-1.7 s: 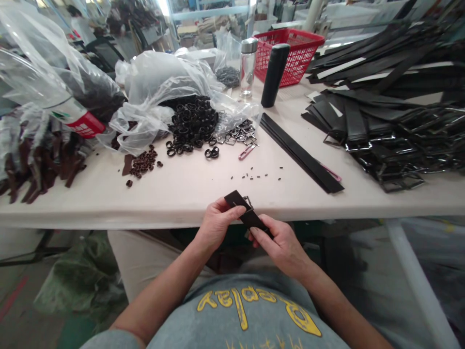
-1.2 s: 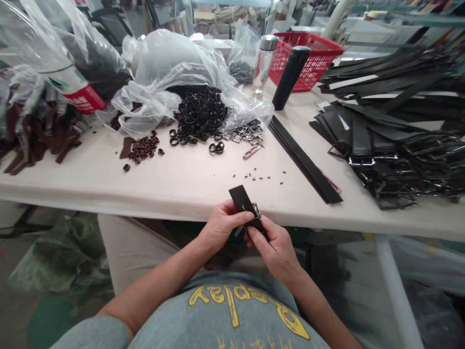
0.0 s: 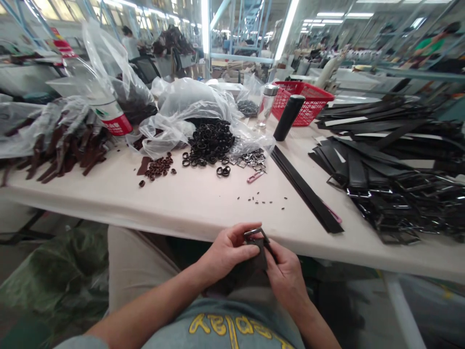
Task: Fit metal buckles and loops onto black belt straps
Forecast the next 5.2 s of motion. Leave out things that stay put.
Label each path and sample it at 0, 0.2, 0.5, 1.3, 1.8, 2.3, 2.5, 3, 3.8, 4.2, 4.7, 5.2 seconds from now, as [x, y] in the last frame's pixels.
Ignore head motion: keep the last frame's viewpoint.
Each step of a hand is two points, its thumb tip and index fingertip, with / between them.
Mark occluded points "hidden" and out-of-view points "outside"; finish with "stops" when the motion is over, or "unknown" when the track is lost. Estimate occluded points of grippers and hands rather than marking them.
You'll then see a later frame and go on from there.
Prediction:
black belt strap with metal buckle: [262, 248] [256, 250] [268, 263] [260, 211] [279, 203] [284, 193] [284, 194] [271, 196] [261, 200] [254, 198] [258, 202] [260, 206]
black belt loop: [227, 170] [227, 170] [227, 170] [227, 170] [227, 170] [227, 170] [227, 170] [238, 189] [260, 214] [259, 215] [258, 216] [263, 226]
left hand: [261, 252]/[262, 227] [259, 242]/[257, 241] [254, 257]/[253, 257] [253, 242]/[254, 240] [273, 242]/[272, 244] [233, 193]/[230, 193] [220, 176]/[221, 174] [240, 185]/[238, 188] [264, 218]/[261, 210] [267, 228]/[271, 226] [259, 221]/[255, 213] [255, 229]/[262, 225]
right hand: [259, 247]/[251, 248] [256, 250]/[255, 263] [270, 267]/[282, 278] [251, 249]/[246, 243] [278, 230]/[261, 226] [283, 213]/[272, 215] [282, 213]/[271, 216] [266, 215]/[262, 224] [259, 221]/[256, 229] [256, 227]/[252, 231] [258, 223]/[253, 230] [257, 229]/[252, 229]

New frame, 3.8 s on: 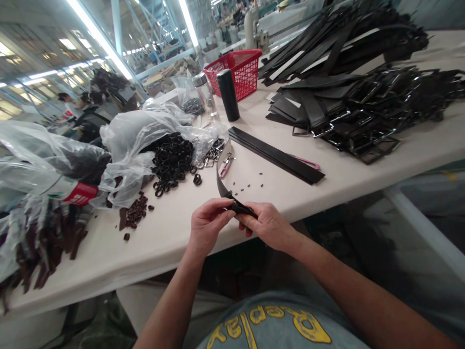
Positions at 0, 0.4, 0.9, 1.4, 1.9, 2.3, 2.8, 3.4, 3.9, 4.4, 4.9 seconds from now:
black belt strap with metal buckle: [227, 195] [221, 196] [226, 198] [231, 200] [224, 204] [216, 205] [216, 209] [212, 211] [219, 208] [215, 211] [215, 215]
black belt loop: [232, 208] [233, 209] [233, 211] [244, 216] [235, 214] [234, 211] [230, 216] [235, 222] [233, 218] [232, 221] hidden
left hand: [234, 213]/[230, 205] [244, 219]/[246, 216] [233, 217]/[229, 210] [237, 224]/[241, 217] [207, 196]/[224, 195] [223, 204]/[232, 202] [221, 206]/[226, 197] [231, 210]/[236, 214] [224, 215]/[225, 207] [222, 216]/[226, 213] [234, 222]/[238, 220]
right hand: [235, 215]/[239, 223] [237, 221]/[236, 227] [234, 219]/[237, 226] [235, 225]/[235, 225] [236, 220]/[237, 229] [237, 219]/[237, 223] [234, 224]/[235, 229] [233, 230]/[230, 223] [234, 225]/[230, 223] [231, 230]/[230, 231] [231, 233]/[231, 237]

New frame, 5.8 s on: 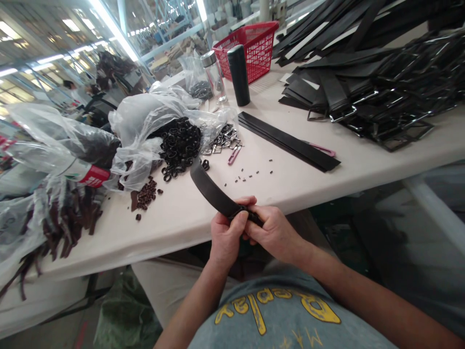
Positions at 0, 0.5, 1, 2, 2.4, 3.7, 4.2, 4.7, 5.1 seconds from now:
black belt strap with metal buckle: [221, 201] [215, 207] [210, 210] [200, 240] [206, 236] [222, 210] [223, 215] [339, 55] [326, 80]
black belt loop: hidden [241, 214] [237, 217] [236, 232] [238, 229] [241, 219] [246, 225] hidden hidden
left hand: [245, 212]/[248, 204] [234, 213]/[232, 205] [228, 213]/[217, 198] [232, 228]/[232, 222] [232, 221]/[234, 222] [235, 219]/[241, 213] [242, 221]/[247, 212] [238, 214]/[241, 204] [241, 215]/[247, 209]
right hand: [240, 219]/[241, 226] [240, 222]/[243, 231] [241, 223]/[242, 232] [244, 231]/[250, 244] [247, 231]/[253, 243] [245, 226]/[244, 231] [247, 229]/[242, 229] [361, 65]/[352, 91] [309, 118]/[313, 116]

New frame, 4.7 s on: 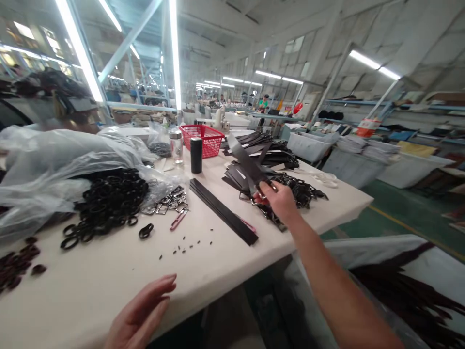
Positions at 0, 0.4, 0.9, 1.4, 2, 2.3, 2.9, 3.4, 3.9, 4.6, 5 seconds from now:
black belt strap with metal buckle: [251, 170] [247, 177] [241, 183] stops
black belt strap: [222, 209] [222, 209] [222, 208] [226, 199] [180, 309] [179, 321] [168, 329] [174, 318] [210, 266] [204, 263] [193, 262]
black belt loop: [149, 228] [149, 228] [149, 228] [149, 228] [149, 228] [149, 228] [149, 228] [149, 228] [149, 228] [144, 231] [171, 249]
left hand: [165, 304]/[173, 287] [169, 305]/[179, 293] [173, 307]/[184, 299] [176, 305]/[187, 298] [117, 285]/[134, 275] [131, 313]/[135, 298] [142, 320]/[144, 303] [167, 330]/[173, 325] [138, 247]/[141, 245] [138, 226]/[134, 233] [141, 234]/[135, 240]
right hand: [259, 184]/[258, 193] [238, 200]/[241, 199] [223, 209]/[227, 205] [230, 205]/[233, 207] [237, 309]/[241, 315] [226, 303]/[223, 289] [166, 330]/[169, 326] [178, 312]/[178, 319] [211, 266]/[212, 266] [203, 265]/[205, 265] [194, 264]/[195, 264]

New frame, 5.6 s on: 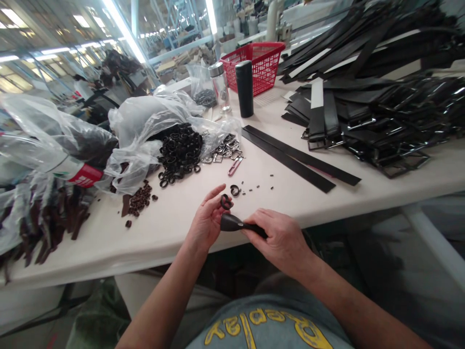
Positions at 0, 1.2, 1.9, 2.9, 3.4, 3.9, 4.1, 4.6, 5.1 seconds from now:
black belt strap: [245, 226] [250, 226] [252, 227] [247, 237] [248, 237] [256, 228] [266, 222] [285, 199] [282, 198]
black belt loop: [226, 202] [232, 225] [236, 225] [227, 228] [251, 238] [262, 229] [274, 224] [292, 201] [289, 201]
left hand: [223, 196]/[223, 190] [229, 229]/[221, 233] [235, 234]/[226, 230] [224, 228]/[222, 230] [231, 225]/[231, 230] [242, 217]/[238, 208] [235, 201]/[237, 202] [223, 166]/[225, 166] [224, 163]/[223, 162]
right hand: [247, 227]/[249, 230] [250, 228]/[243, 224] [247, 230]/[243, 227] [252, 239]/[246, 227] [258, 235]/[249, 225] [254, 231]/[254, 221] [266, 225]/[264, 221] [282, 200]/[282, 198] [281, 199]/[281, 195]

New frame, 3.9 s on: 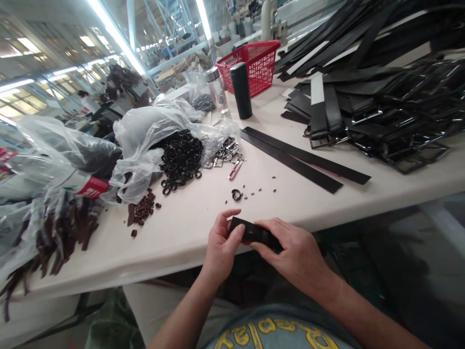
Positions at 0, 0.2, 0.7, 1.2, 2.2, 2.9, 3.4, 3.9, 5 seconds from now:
black belt strap: [259, 235] [269, 227] [287, 202] [285, 201] [288, 202] [290, 206] [276, 230] [272, 253] [254, 270]
black belt loop: [264, 236] [277, 229] [295, 204] [292, 204] [295, 204] [297, 208] hidden hidden hidden
metal belt buckle: hidden hidden hidden hidden [207, 215] [210, 213] [214, 220] [224, 214] [236, 245]
left hand: [243, 224]/[239, 213] [236, 207]/[238, 207] [223, 170]/[225, 170] [224, 167]/[224, 166] [205, 222]/[204, 215] [209, 221]/[206, 220] [214, 218]/[218, 209] [218, 220]/[226, 209] [224, 238]/[227, 221]
right hand: [256, 238]/[256, 228] [269, 230]/[266, 226] [284, 204]/[285, 201] [283, 202]/[283, 198] [281, 207]/[283, 200] [280, 213]/[284, 204] [269, 232]/[268, 230] [262, 247]/[262, 250] [241, 248]/[236, 245]

